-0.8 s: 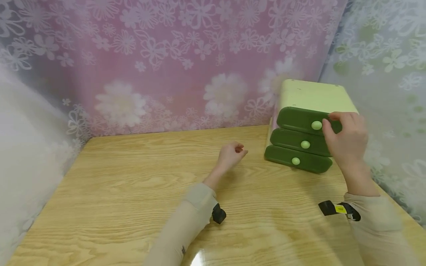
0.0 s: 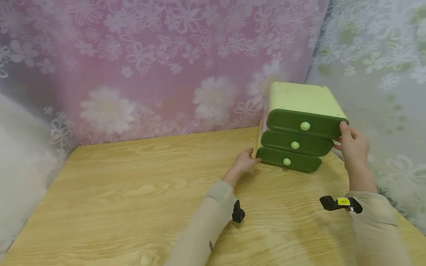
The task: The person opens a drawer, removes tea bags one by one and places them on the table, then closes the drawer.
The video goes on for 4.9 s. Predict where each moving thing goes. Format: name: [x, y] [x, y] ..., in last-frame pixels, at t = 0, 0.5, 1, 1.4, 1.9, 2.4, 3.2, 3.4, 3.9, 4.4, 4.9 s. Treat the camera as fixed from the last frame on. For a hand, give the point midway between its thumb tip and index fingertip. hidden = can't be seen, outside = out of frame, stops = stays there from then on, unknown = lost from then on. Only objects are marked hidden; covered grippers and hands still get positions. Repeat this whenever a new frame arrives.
green three-drawer cabinet: [300, 125] [299, 125] [295, 126] [287, 126] [276, 127] [271, 127] [264, 128] [261, 128] [249, 128] [235, 129] [222, 131]
green drawer with round knob: [307, 123] [304, 123] [300, 124] [292, 125] [281, 125] [275, 125] [267, 126] [264, 126] [252, 127] [237, 128] [224, 131]
left hand: [262, 152] [265, 154] [262, 154] [256, 154] [244, 152] [240, 151] [233, 152] [230, 153] [220, 155] [208, 157] [197, 161]
right hand: [344, 124] [342, 126] [338, 127] [330, 128] [317, 128] [310, 129] [303, 128] [299, 128] [286, 129] [269, 131] [257, 132]

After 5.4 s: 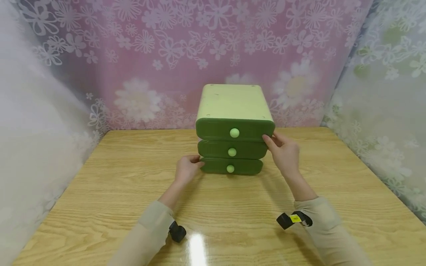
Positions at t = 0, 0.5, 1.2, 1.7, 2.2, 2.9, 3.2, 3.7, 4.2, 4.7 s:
green three-drawer cabinet: [233, 129] [226, 132] [222, 137] stops
green drawer with round knob: [235, 129] [228, 134] [223, 140] [224, 141] [223, 140] [223, 140] [223, 140] [223, 140] [223, 140] [224, 144]
left hand: [206, 159] [200, 164] [194, 172] [195, 155] [195, 149] [197, 154] stops
right hand: [269, 132] [263, 135] [259, 141] [265, 138] [263, 137] [257, 135] [232, 144] [223, 145] [224, 143] [223, 148]

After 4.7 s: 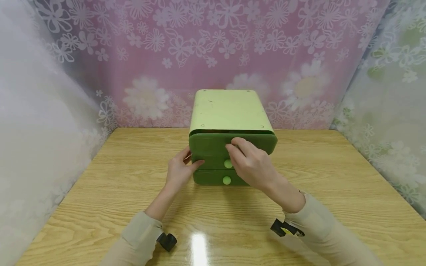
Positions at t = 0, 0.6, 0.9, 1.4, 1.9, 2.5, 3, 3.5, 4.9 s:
green drawer with round knob: [233, 144] [234, 149] [235, 153] [235, 159] [235, 162] [235, 163] [234, 162] [234, 164] [233, 165]
right hand: [232, 148] [234, 159] [234, 165] [235, 176] [236, 181] [235, 185] [234, 184] [234, 188] [265, 165]

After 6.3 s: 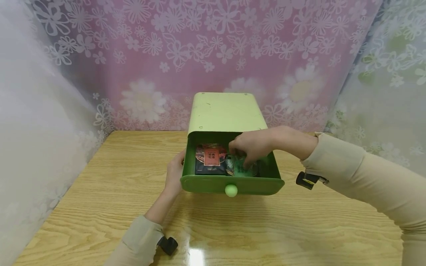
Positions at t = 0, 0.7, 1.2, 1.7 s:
black tea bag with green label: [243, 166] [247, 167] [251, 158] [278, 135]
right hand: [242, 163] [247, 160] [260, 151] [281, 123]

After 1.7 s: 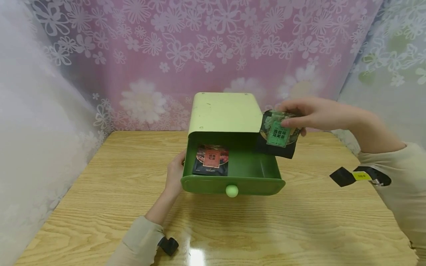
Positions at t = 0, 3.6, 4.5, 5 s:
right hand: [282, 123] [272, 149] [282, 136] [262, 137]

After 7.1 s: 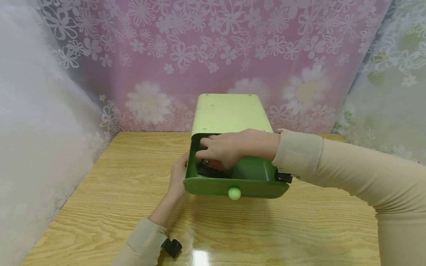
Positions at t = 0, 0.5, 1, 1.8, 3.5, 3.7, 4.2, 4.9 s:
black tea bag with red label: [216, 165] [227, 165] [239, 161] [277, 124] [296, 169] [291, 164] [288, 167] [286, 166]
right hand: [215, 164] [220, 169] [231, 162] [278, 116] [292, 159] [286, 155] [281, 155] [288, 163]

